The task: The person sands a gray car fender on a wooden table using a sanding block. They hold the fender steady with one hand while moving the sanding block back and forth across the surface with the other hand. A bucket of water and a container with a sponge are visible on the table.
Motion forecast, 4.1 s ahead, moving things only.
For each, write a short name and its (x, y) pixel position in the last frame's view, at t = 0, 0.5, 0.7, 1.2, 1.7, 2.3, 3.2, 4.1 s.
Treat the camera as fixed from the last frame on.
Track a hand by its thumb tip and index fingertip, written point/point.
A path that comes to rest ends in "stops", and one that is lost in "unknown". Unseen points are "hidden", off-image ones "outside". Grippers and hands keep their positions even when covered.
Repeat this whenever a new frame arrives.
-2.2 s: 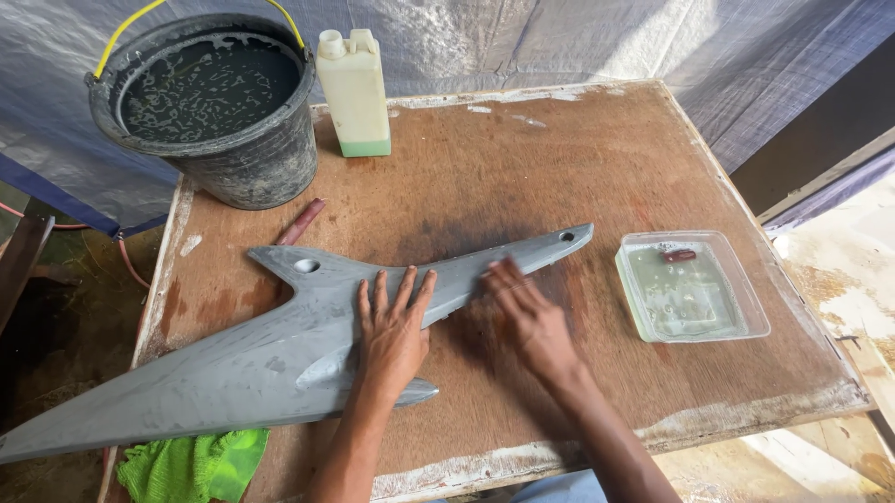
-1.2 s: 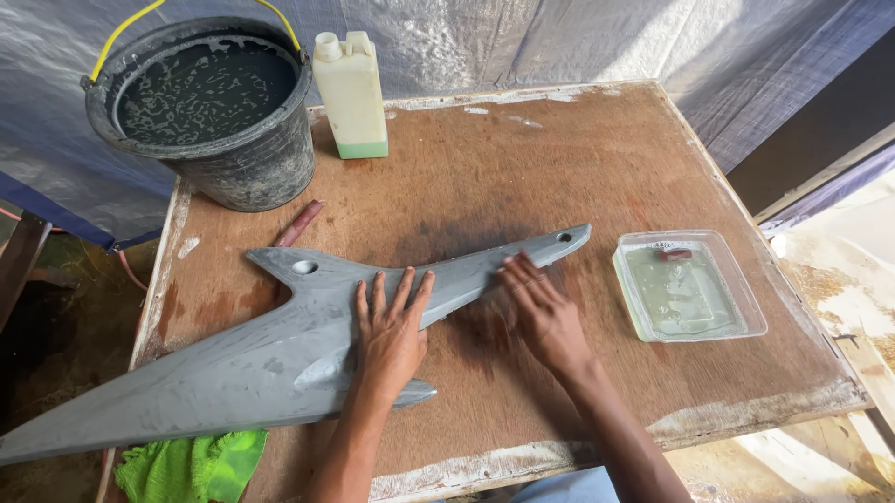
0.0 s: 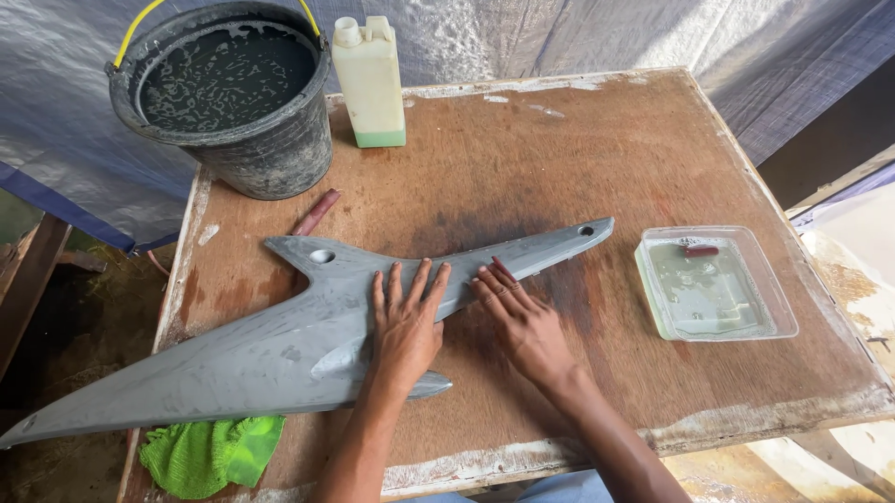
reddish-brown sanding block: (501, 268) (488, 275) (563, 251) (572, 251) (577, 248) (558, 257) (562, 254) (551, 259)
left hand: (434, 329)/(443, 269) (435, 329)/(443, 270) (436, 330)/(444, 271) (436, 329)/(443, 269) (434, 328)/(441, 270) (436, 329)/(443, 269) (436, 326)/(438, 270) (443, 324)/(422, 272)
right hand: (497, 302)/(471, 281) (494, 317)/(456, 288) (563, 286)/(533, 253) (567, 284)/(542, 253) (569, 281)/(548, 251) (550, 294)/(528, 260) stops

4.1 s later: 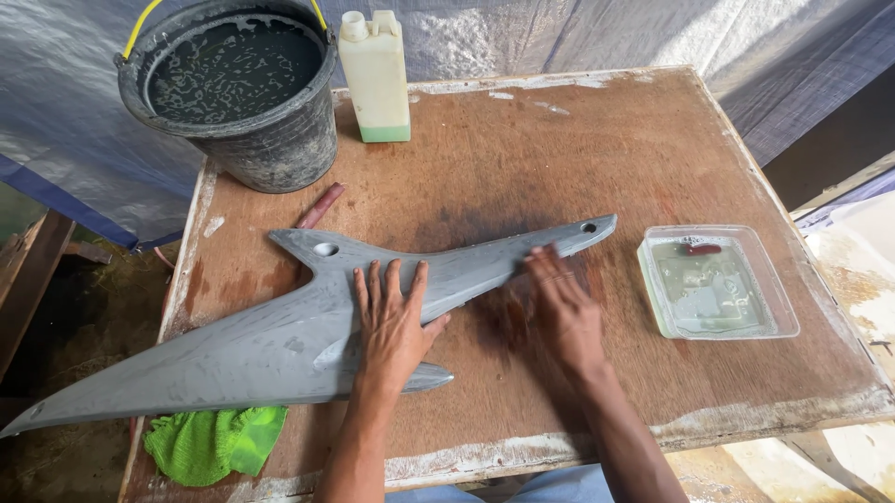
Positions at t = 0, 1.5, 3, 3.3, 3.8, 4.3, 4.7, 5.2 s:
gray fender panel with pointed fin: (319, 321) (316, 319) (316, 317) (311, 319) (312, 317) (307, 309) stops
reddish-brown sanding block: (551, 254) (566, 246) (565, 248) (507, 270) (513, 267) (521, 263) (530, 266) (529, 272)
left hand: (443, 318)/(421, 266) (462, 371)/(408, 289) (425, 389)/(408, 307) (445, 365)/(409, 309) (435, 363)/(411, 309) (442, 361)/(410, 297) stops
right hand: (551, 289)/(525, 256) (551, 274)/(540, 247) (545, 283)/(539, 252) (501, 317)/(483, 281) (502, 315)/(486, 278) (513, 304)/(496, 272) (515, 309)/(505, 271) (519, 310)/(500, 280)

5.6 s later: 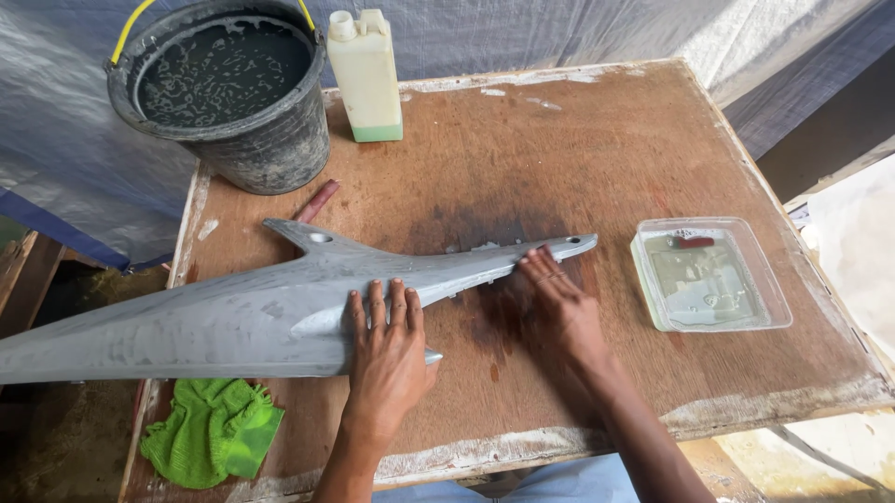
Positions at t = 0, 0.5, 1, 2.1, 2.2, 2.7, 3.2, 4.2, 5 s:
reddish-brown sanding block: (545, 257) (557, 255) (577, 249) (584, 252) (580, 255) (584, 253) (549, 264) (571, 254) (521, 278)
right hand: (562, 297)/(525, 258) (557, 290)/(530, 265) (577, 288)/(549, 262) (582, 285)/(552, 266) (579, 285)/(550, 263) (580, 290)/(550, 264) (568, 288)/(521, 273) (580, 285)/(545, 259) (533, 327)/(493, 287)

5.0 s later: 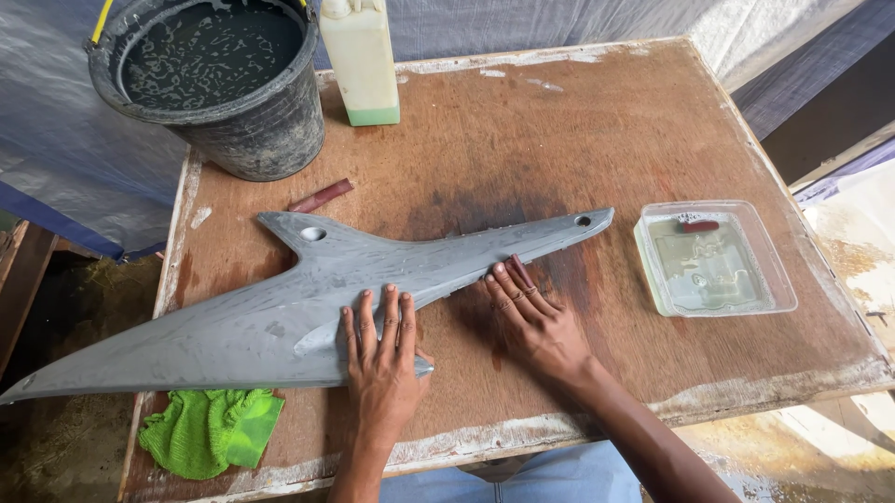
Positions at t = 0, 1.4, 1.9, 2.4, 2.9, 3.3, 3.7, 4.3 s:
reddish-brown sanding block: (519, 268) (520, 265) (560, 250) (595, 236) (577, 247) (506, 270) (548, 256) (549, 258)
right hand: (531, 318)/(490, 278) (549, 309)/(496, 280) (585, 296)/(530, 261) (588, 273)/(565, 240) (594, 296)/(547, 250) (516, 317)/(479, 284) (579, 308)/(522, 262) (575, 306)/(523, 264)

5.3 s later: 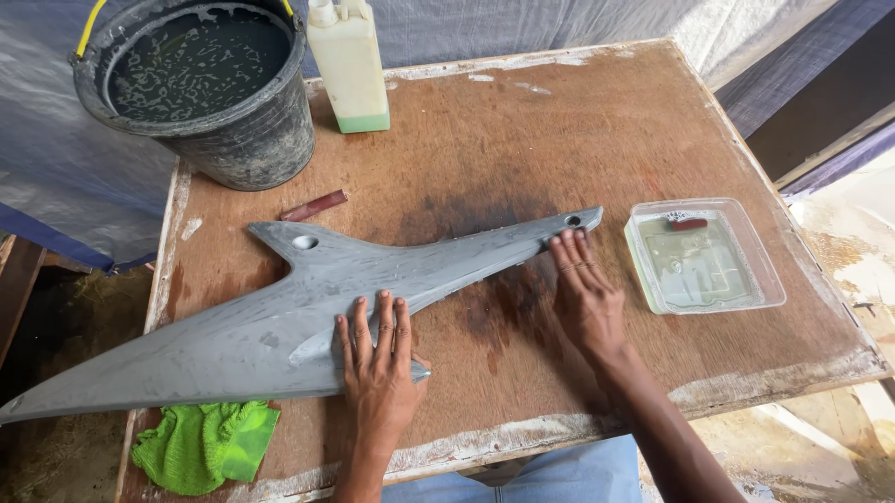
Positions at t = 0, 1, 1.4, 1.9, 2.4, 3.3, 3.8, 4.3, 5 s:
reddish-brown sanding block: (580, 239) (587, 240) (515, 267) (503, 272) (508, 269) (540, 264) (593, 235) (547, 256) (576, 239)
right hand: (582, 275)/(554, 240) (584, 286)/(560, 241) (545, 316)/(492, 279) (498, 324)/(473, 285) (527, 318)/(482, 281) (547, 299)/(516, 275) (581, 265)/(573, 241) (571, 295)/(524, 263) (591, 276)/(555, 242)

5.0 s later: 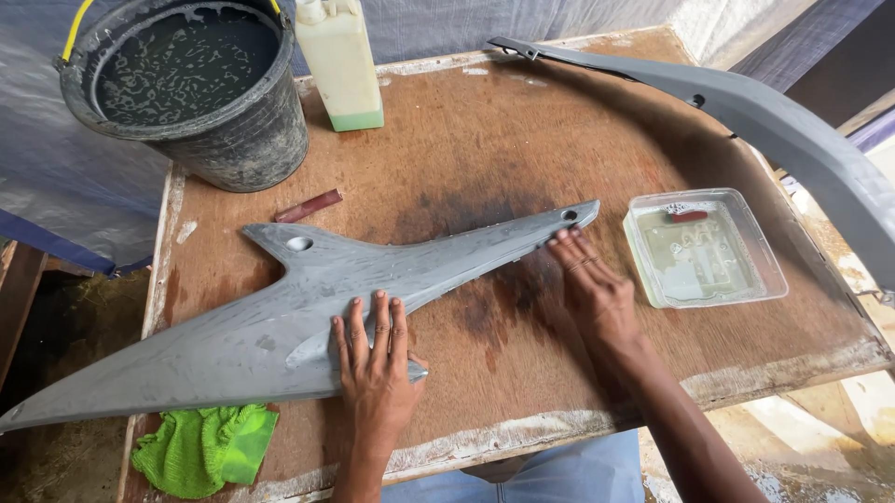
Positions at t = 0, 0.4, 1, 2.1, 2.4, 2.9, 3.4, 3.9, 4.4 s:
reddish-brown sanding block: (575, 236) (548, 249) (544, 250) (548, 245) (585, 231) (591, 230) (594, 230) (593, 231) (583, 235)
right hand: (590, 274)/(554, 240) (537, 294)/(524, 259) (546, 288)/(522, 260) (559, 281)/(528, 255) (584, 259)/(564, 233) (582, 260)/(568, 234) (580, 260)/(570, 234) (583, 260)/(570, 239) (576, 265)/(556, 247)

